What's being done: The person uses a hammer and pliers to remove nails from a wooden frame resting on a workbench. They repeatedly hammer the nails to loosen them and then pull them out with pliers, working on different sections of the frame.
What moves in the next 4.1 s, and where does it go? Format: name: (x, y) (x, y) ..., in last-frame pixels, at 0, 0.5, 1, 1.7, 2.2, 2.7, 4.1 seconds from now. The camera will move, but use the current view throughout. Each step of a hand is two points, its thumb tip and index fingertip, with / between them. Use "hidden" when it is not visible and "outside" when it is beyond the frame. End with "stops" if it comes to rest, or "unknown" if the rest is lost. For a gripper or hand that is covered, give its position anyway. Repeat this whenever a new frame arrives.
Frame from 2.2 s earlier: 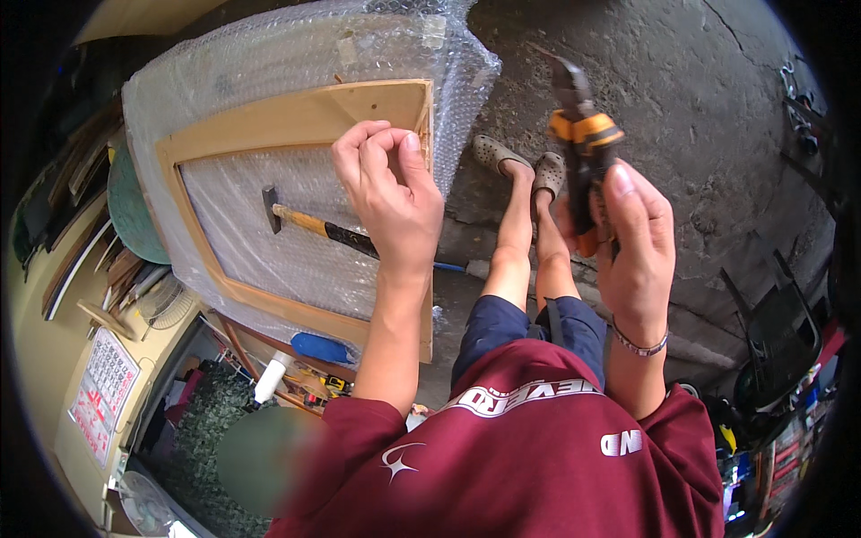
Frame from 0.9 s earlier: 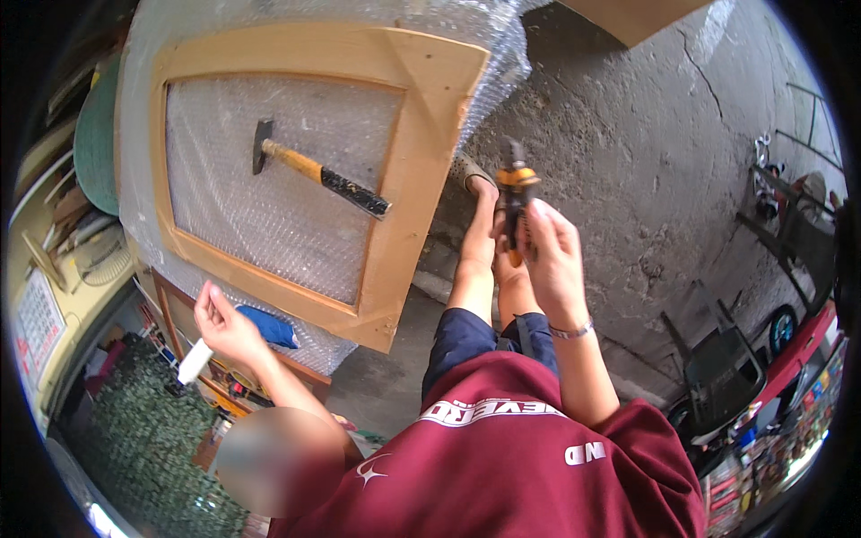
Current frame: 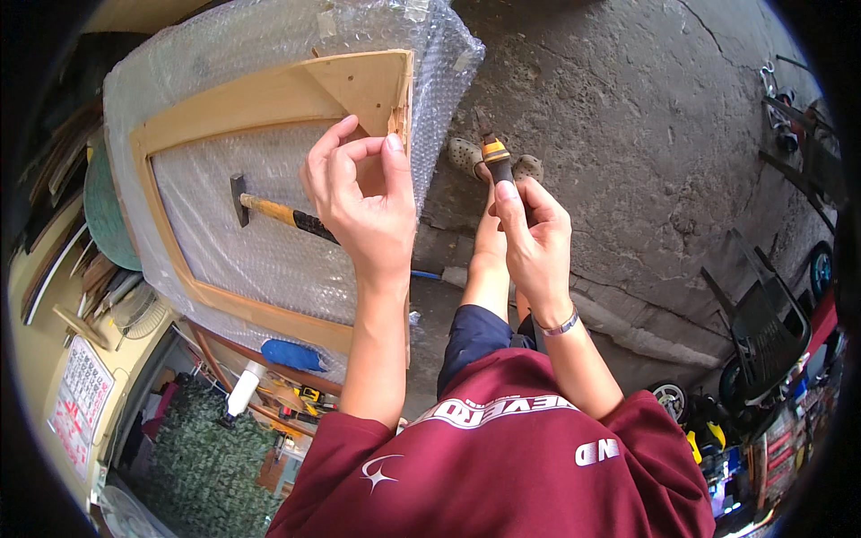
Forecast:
black and orange pliers: (498, 161) (446, 181) (438, 179) (428, 180) (419, 188) (415, 199) (465, 159)
light wooden frame: (276, 208) (271, 203) (273, 199) (282, 191) (302, 182) (321, 175) (250, 157)
left hand: (395, 142)/(377, 143) (387, 139)/(379, 144) (389, 141)/(378, 145) (340, 95)/(329, 93) (360, 43)/(356, 56) (350, 40)/(352, 56) (379, 51)/(380, 60)
right hand: (494, 187)/(502, 217) (465, 186)/(446, 214) (439, 201)/(456, 235) (429, 208)/(450, 224) (412, 211)/(438, 225) (411, 213)/(438, 228) (460, 150)/(486, 208)

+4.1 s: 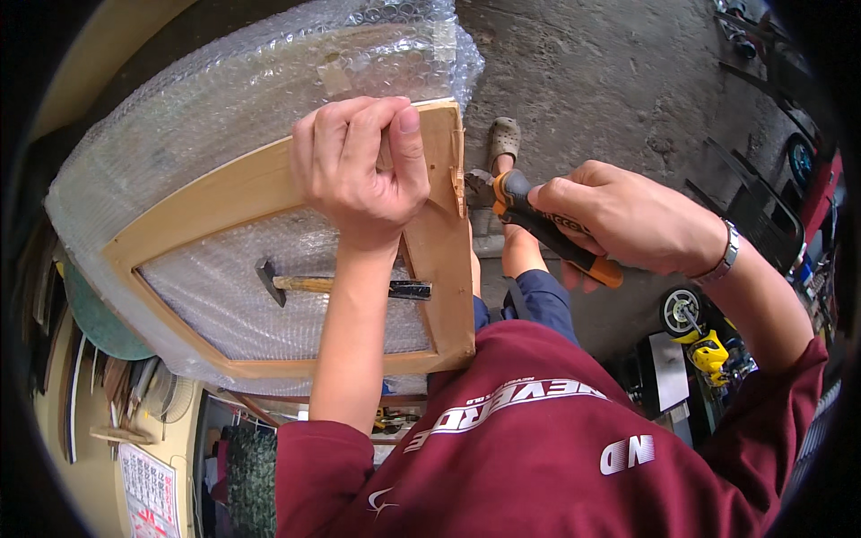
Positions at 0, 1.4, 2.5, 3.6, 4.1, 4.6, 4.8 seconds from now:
black and orange pliers: (531, 211) (524, 217) (515, 220) (513, 225) (510, 217) (507, 224) (521, 219)
light wooden frame: (303, 269) (319, 271) (320, 259) (304, 264) (304, 269) (312, 269) (312, 267)
right hand: (535, 212)/(555, 249) (537, 202)/(554, 252) (523, 218)/(541, 274) (520, 223)/(538, 281) (521, 229)/(541, 271) (523, 226)/(535, 278) (532, 208)/(533, 260)

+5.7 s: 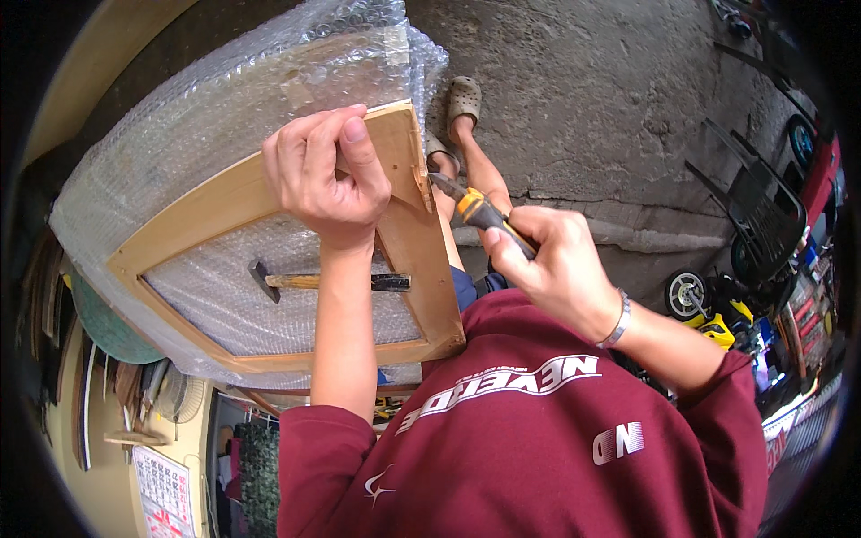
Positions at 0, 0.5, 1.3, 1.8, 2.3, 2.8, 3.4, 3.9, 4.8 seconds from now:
black and orange pliers: (482, 214) (455, 197) (509, 106) (456, 88) (414, 105) (413, 108) (420, 91) (424, 83) (448, 74)
light wooden frame: (293, 269) (304, 268) (342, 291) (382, 285) (393, 282) (386, 279) (384, 283) (377, 282) (371, 282)
left hand: (356, 111)/(361, 112) (353, 113)/(357, 112) (454, 214)/(397, 238) (444, 253)/(425, 242) (467, 174)/(440, 236) (454, 172)/(443, 239) (455, 163)/(446, 243) (449, 156)/(440, 238) (463, 151)/(445, 237)
right hand: (490, 235)/(519, 250) (451, 221)/(471, 216) (508, 137)/(515, 105) (457, 131)/(447, 85) (425, 146)/(421, 107) (421, 140)/(428, 112) (424, 115)/(435, 80) (427, 87)/(451, 65) (444, 90)/(473, 66)

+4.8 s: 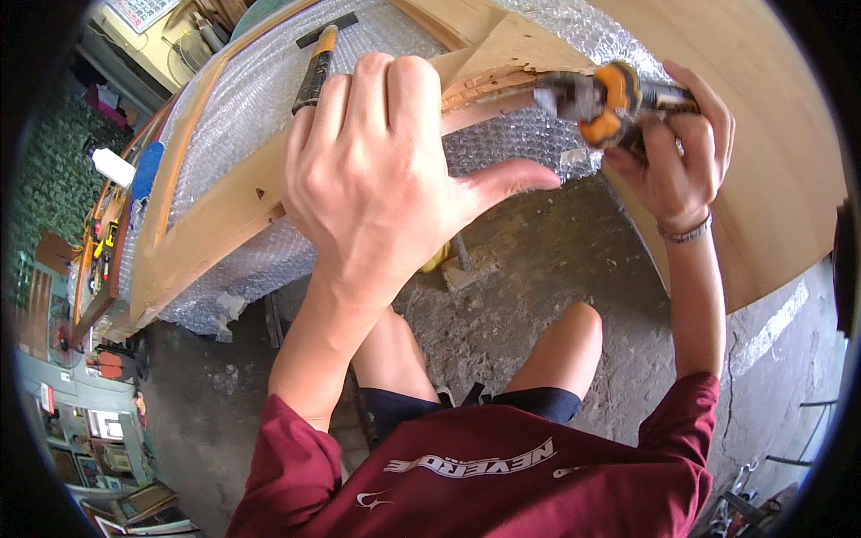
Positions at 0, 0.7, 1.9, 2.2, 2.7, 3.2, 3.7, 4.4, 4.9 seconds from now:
black and orange pliers: (622, 106) (593, 122) (527, 173) (564, 202) (587, 188) (551, 216) (672, 263) (499, 19) (517, 32)
light wooden frame: (309, 98) (308, 101) (315, 87) (289, 97) (268, 107) (268, 107) (268, 107) (279, 59) (305, 107)
left hand: (537, 165)/(417, 110) (534, 140)/(418, 115) (523, 164)/(422, 92) (532, 149)/(432, 104) (528, 331)/(522, 278) (329, 235)/(266, 212) (322, 263)/(277, 254) (168, 161)/(163, 164) (223, 194)/(218, 218)
right hand: (595, 131)/(642, 129) (594, 149)/(623, 144) (478, 207)/(507, 204) (534, 229)/(539, 223) (550, 238)/(555, 222) (541, 239)/(536, 232) (642, 255)/(634, 228) (491, 25)/(513, 34) (500, 35)/(517, 54)

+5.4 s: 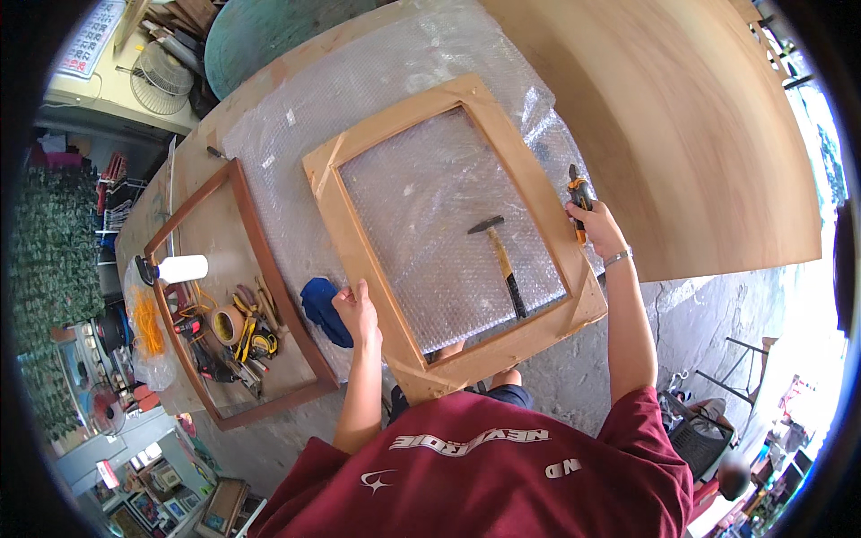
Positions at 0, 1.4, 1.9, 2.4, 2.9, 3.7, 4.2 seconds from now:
black and orange pliers: (579, 199) (502, 374) (501, 377) (511, 380) (454, 409) (425, 303) (425, 303)
hammer with wooden handle: (503, 264) (503, 264) (503, 264) (503, 264) (503, 264) (465, 372) (447, 416)
light wooden frame: (451, 235) (437, 230) (472, 280) (448, 298) (434, 287) stops
blue cloth: (324, 309) (324, 309) (324, 309) (284, 316) (303, 308) stops
left hand: (360, 279)/(358, 287) (398, 142)/(392, 148) (322, 238)/(310, 229) (275, 293)/(268, 283) (369, 338)/(370, 329) (415, 355)/(413, 353) (424, 358)/(421, 348)
right hand: (568, 205)/(570, 213) (495, 369)/(501, 363) (495, 371)/(495, 368) (494, 368)/(498, 368) (441, 408)/(456, 405) (519, 260)/(521, 257) (445, 426)/(427, 423)

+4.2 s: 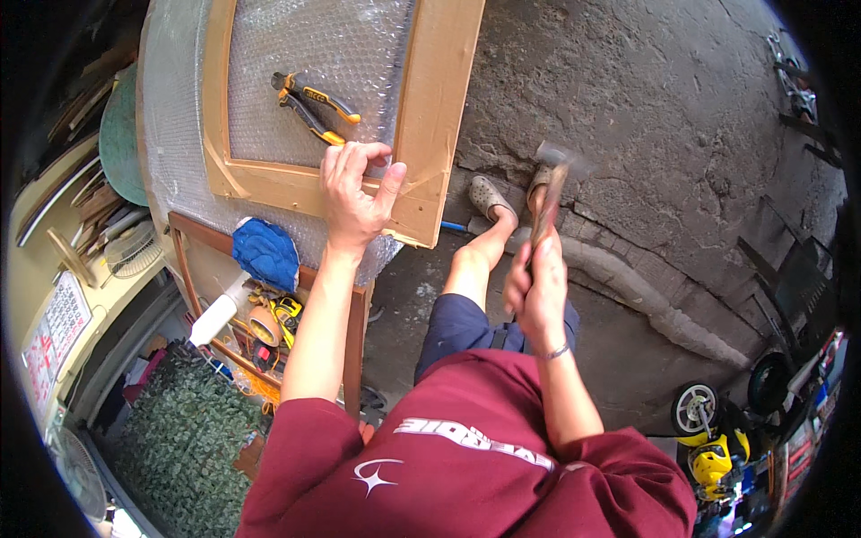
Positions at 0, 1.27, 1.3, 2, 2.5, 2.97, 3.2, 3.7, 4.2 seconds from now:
black and orange pliers: (312, 105) (312, 105) (312, 105) (312, 105) (312, 105) (312, 105) (312, 105) (290, 90) (519, 193)
hammer with wooden handle: (545, 219) (494, 238) (476, 247) (498, 243) (507, 243) (474, 232) (353, 133) (251, 113) (251, 113)
light wooden frame: (328, 78) (320, 82) (321, 81) (319, 78) (315, 80) (313, 75) (310, 65) (322, 76) (323, 83)
left hand: (404, 164)/(387, 155) (401, 165)/(385, 138) (401, 165)/(385, 139) (395, 162)/(381, 136) (391, 162)/(377, 135) (376, 159)/(367, 139) (373, 159)/(369, 150) (387, 178)/(371, 157) (387, 161)/(384, 153)
right hand: (550, 237)/(521, 253) (481, 265)/(459, 287) (482, 264)/(459, 286) (498, 270)/(470, 285) (508, 265)/(482, 281) (471, 263)/(457, 267) (406, 200)/(422, 144) (296, 103)/(298, 79) (506, 214)/(512, 221)

